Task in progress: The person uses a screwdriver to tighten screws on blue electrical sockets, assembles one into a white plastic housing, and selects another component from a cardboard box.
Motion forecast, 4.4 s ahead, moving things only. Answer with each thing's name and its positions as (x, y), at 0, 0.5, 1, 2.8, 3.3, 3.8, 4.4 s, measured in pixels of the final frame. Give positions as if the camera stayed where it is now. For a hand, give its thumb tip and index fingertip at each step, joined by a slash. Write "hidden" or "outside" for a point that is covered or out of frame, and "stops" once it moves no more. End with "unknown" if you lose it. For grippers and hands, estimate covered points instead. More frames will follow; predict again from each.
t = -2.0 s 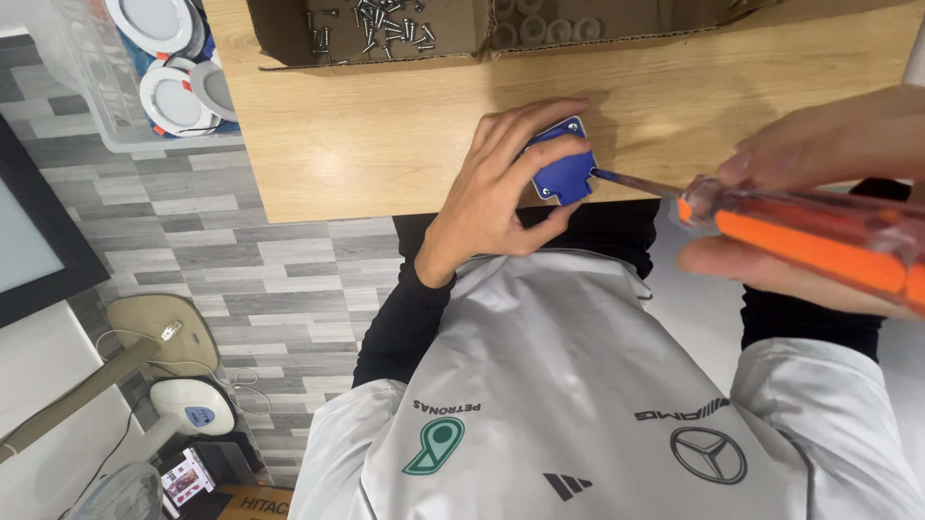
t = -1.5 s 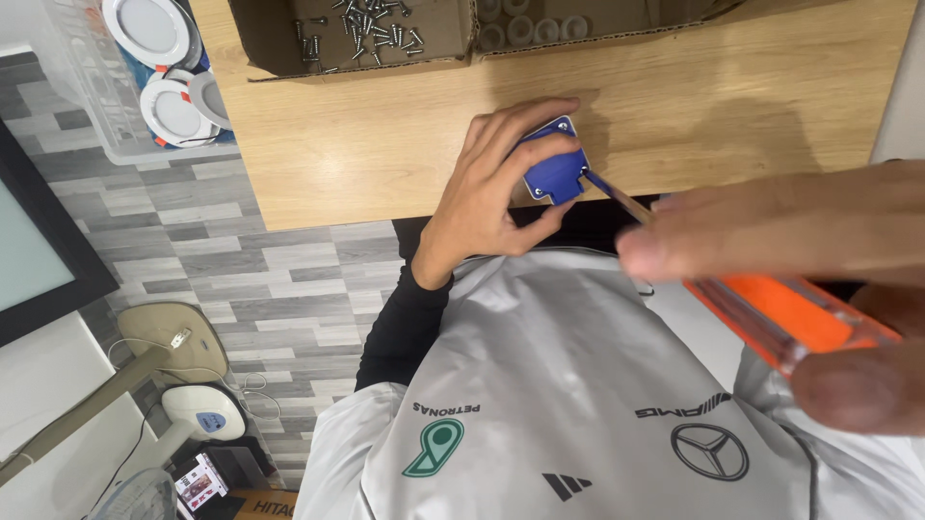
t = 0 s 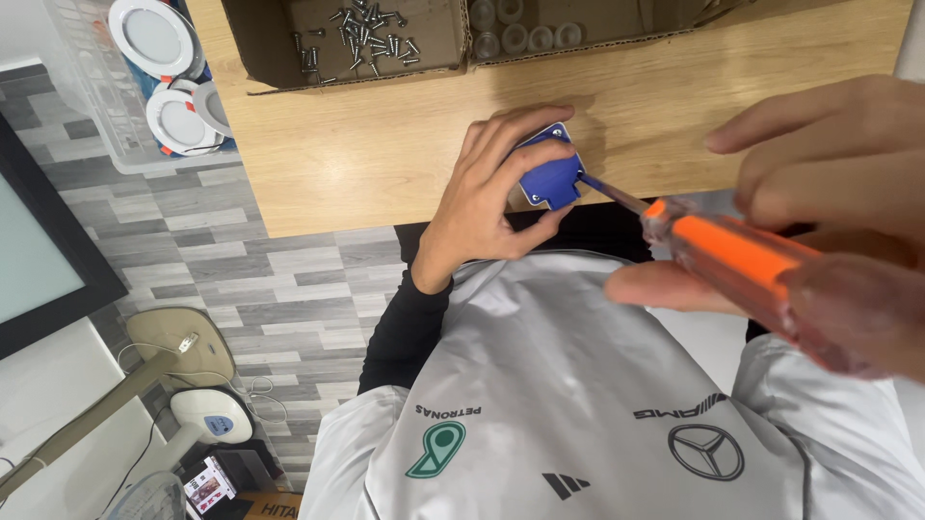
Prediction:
orange-handled screwdriver: (679, 231) (678, 232) (676, 233) hidden hidden (642, 201) (795, 75)
left hand: (572, 201)/(572, 153) (575, 201)/(574, 151) (572, 201)/(572, 153) (574, 203)/(573, 155) (576, 204)/(574, 155) (578, 199)/(564, 154) (584, 219)/(545, 137)

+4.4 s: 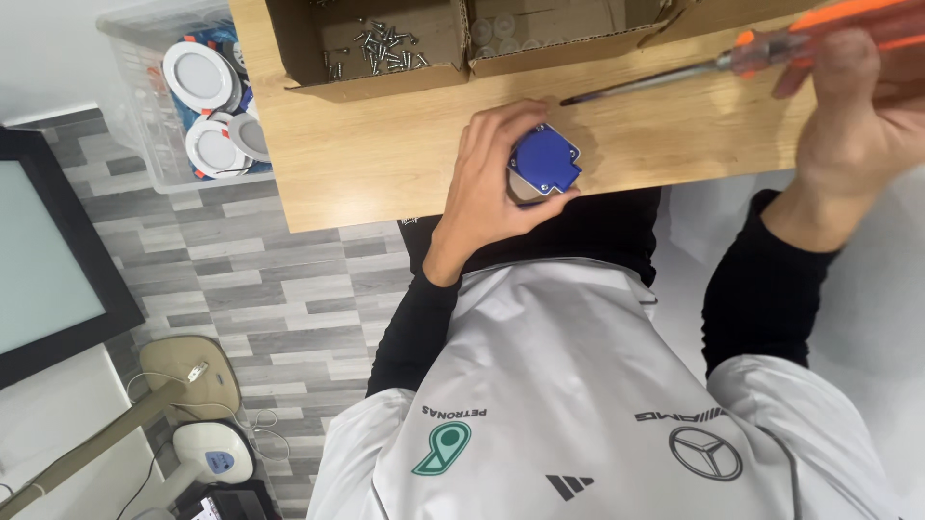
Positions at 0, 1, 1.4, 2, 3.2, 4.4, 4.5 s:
orange-handled screwdriver: (752, 55) (621, 77) stops
assembled blue socket in white housing: (545, 160) (559, 153) (563, 154) (557, 147) (566, 133) (554, 130) (561, 124)
left hand: (581, 194)/(542, 118) (564, 190)/(536, 123) (551, 185)/(550, 152) (558, 187)/(531, 104) (557, 164)/(549, 104) (560, 168)/(528, 77) (563, 172)/(527, 76)
right hand: (843, 31)/(810, 39) (661, 86)/(679, 66) (658, 112)/(653, 89) (597, 149)/(563, 114) (585, 163)/(591, 70) (577, 173)/(590, 73) (575, 167)/(590, 79)

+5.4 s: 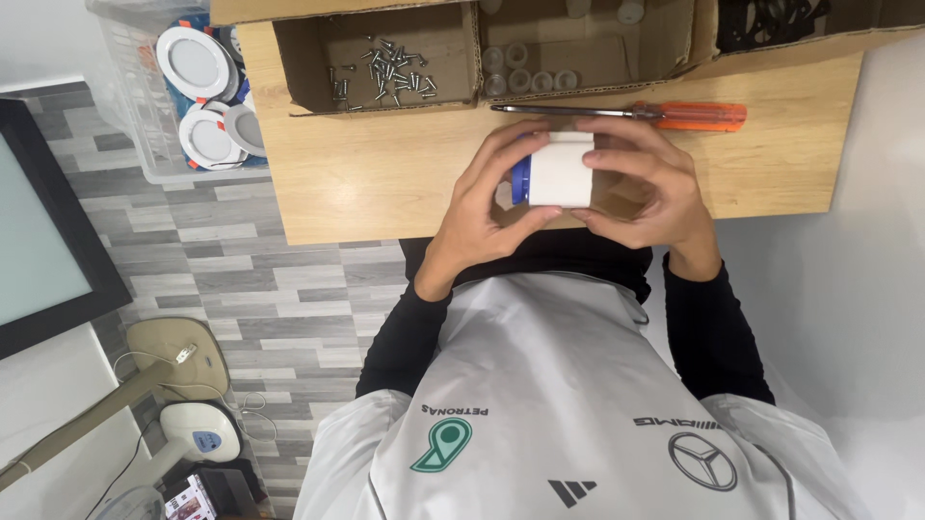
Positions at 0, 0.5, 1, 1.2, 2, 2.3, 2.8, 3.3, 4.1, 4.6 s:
assembled blue socket in white housing: (554, 172) (564, 174) (557, 166) (558, 175) (560, 177) (554, 174) (554, 175) (554, 169) (467, 182) (184, 98)
left hand: (564, 215)/(549, 134) (569, 224)/(544, 139) (557, 212)/(551, 153) (552, 210)/(554, 163) (563, 217)/(556, 151) (566, 213)/(550, 133) (564, 223)/(537, 135) (556, 211)/(549, 153) (474, 221)/(431, 166) (167, 93)/(146, 81)
right hand: (569, 209)/(582, 154) (574, 199)/(592, 130) (587, 212)/(592, 112) (575, 205)/(591, 124) (574, 209)/(583, 134) (566, 200)/(577, 157) (568, 202)/(587, 137) (577, 214)/(590, 123) (566, 208)/(572, 155) (548, 207)/(548, 180)

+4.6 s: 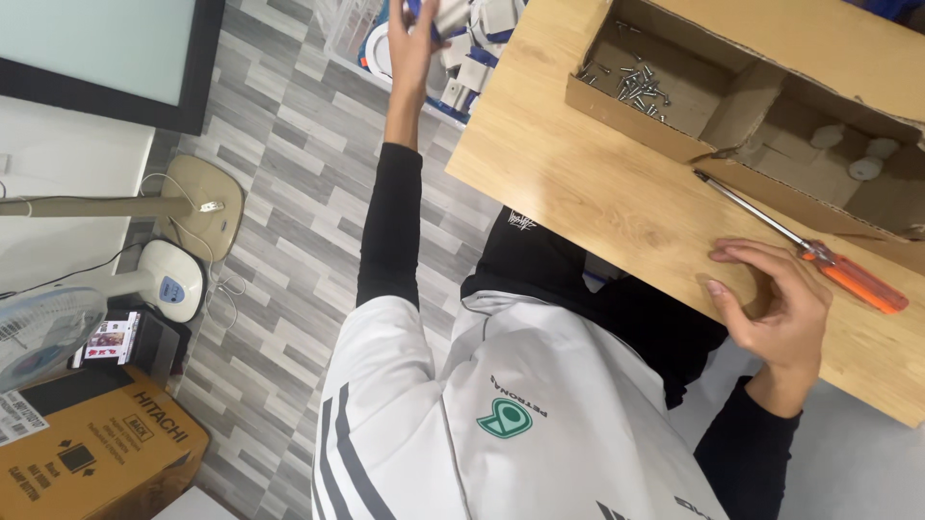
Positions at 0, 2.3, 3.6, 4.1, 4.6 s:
blue socket with black terminal back: hidden (838, 36) (714, 262) (713, 261) (704, 262)
left hand: (434, 3)/outside (806, 89)/outside (712, 304)/(743, 234) (714, 299)/(745, 233) (707, 315)/(719, 234)
right hand: (703, 277)/(724, 256) (789, 298)/(791, 284) unknown

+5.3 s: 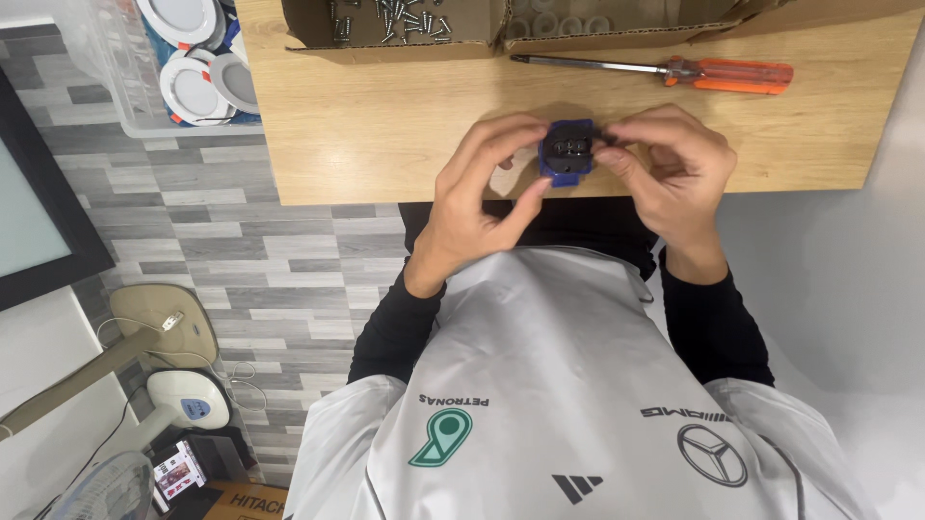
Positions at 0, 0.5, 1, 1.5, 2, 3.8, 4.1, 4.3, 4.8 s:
black rubber gasket: (585, 146) (583, 154) (574, 143) (571, 141) (570, 138) (567, 164) (575, 153) (576, 148) (553, 157)
left hand: (550, 177)/(547, 127) (553, 162)/(571, 160) (556, 163)/(570, 163) (550, 157)/(566, 161) (549, 157)/(564, 158) (580, 208)/(575, 136) (576, 194)/(579, 122) (577, 189)/(577, 116) (566, 195)/(533, 112)
right hand: (600, 146)/(613, 124) (605, 160)/(607, 160) (597, 155)/(598, 155) (592, 150)/(592, 153) (587, 144)/(587, 143) unknown

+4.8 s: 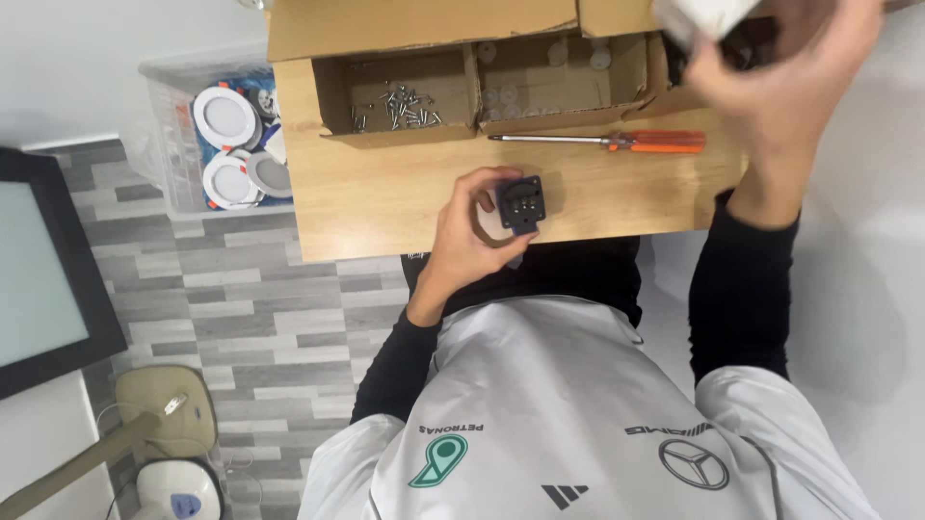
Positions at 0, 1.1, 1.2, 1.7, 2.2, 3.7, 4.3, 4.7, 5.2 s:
blue socket with black terminal back: (520, 205) (480, 197) (491, 205) (546, 198) (544, 199) (543, 200) (543, 199) (539, 199) (532, 196)
black rubber gasket: (522, 204) (486, 197) (497, 204) hidden hidden hidden hidden hidden hidden
small white grommet: hidden hidden hidden hidden hidden hidden (540, 71) (596, 160) (585, 191)
left hand: (536, 234)/(502, 170) (484, 224)/(471, 160) (509, 233)/(480, 165) (565, 225)/(547, 172) (558, 225)/(550, 180) (551, 224)/(547, 189) (550, 224)/(546, 188) (546, 222)/(543, 186) (539, 217)/(534, 182)

